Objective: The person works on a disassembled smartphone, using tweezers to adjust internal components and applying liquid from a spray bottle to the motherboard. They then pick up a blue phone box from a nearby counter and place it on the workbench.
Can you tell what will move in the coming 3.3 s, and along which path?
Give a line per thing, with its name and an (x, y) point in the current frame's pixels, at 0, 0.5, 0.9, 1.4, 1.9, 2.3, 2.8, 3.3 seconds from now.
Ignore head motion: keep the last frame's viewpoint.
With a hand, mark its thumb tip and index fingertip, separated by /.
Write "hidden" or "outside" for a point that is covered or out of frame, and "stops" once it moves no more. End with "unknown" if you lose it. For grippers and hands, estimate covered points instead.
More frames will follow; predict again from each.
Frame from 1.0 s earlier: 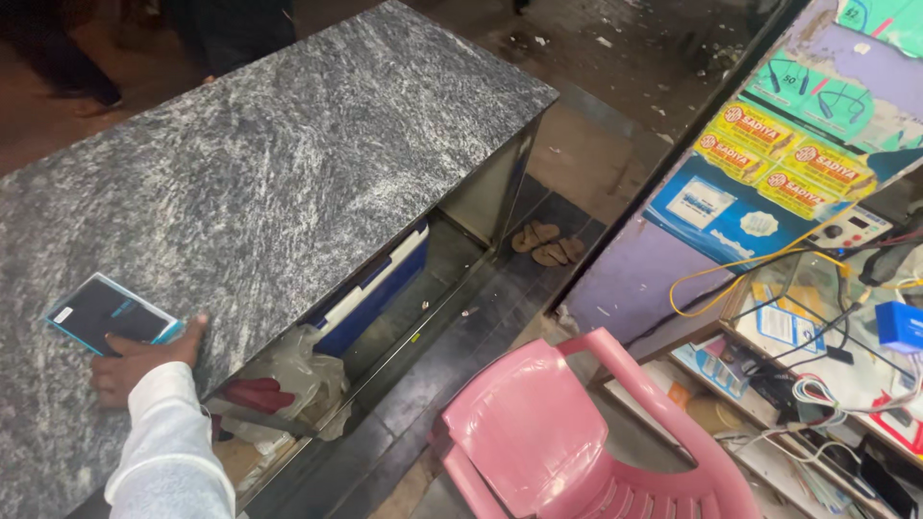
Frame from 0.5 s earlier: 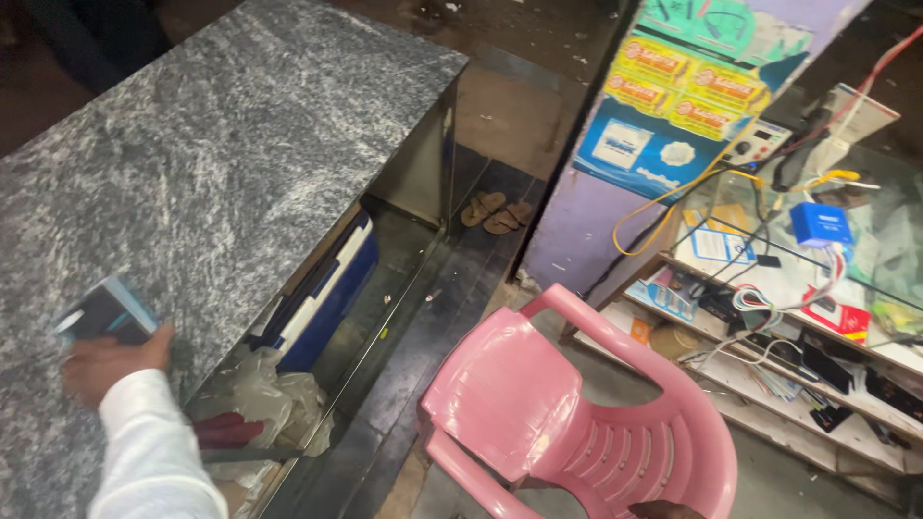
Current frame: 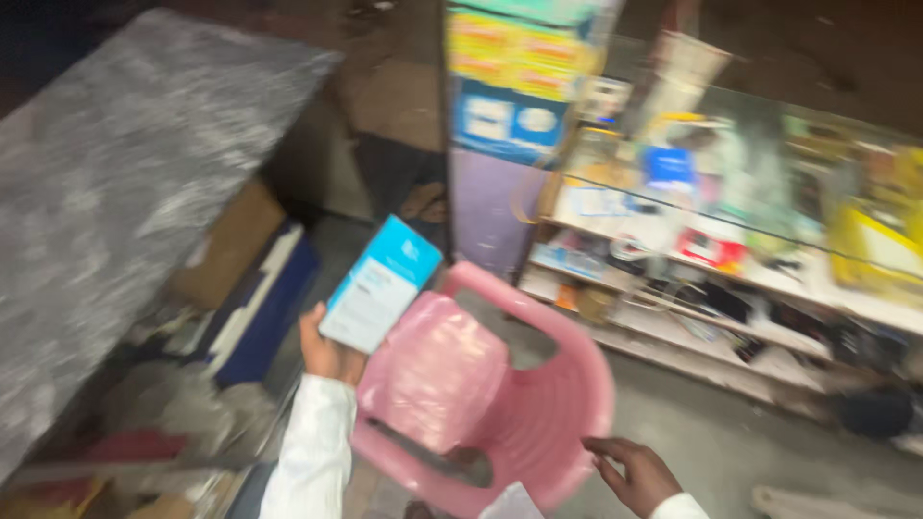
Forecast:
blue phone box: (381, 284) (651, 439) (851, 448) outside outside outside (905, 449) (898, 467)
left hand: (316, 305)/(362, 284) (580, 370)/(618, 422) (846, 461)/(863, 376) outside outside outside (863, 428)/(829, 394) (853, 441)/(823, 403)
right hand: (594, 459)/(583, 438) (730, 486)/(742, 446) (882, 497)/(854, 487) outside outside outside unknown

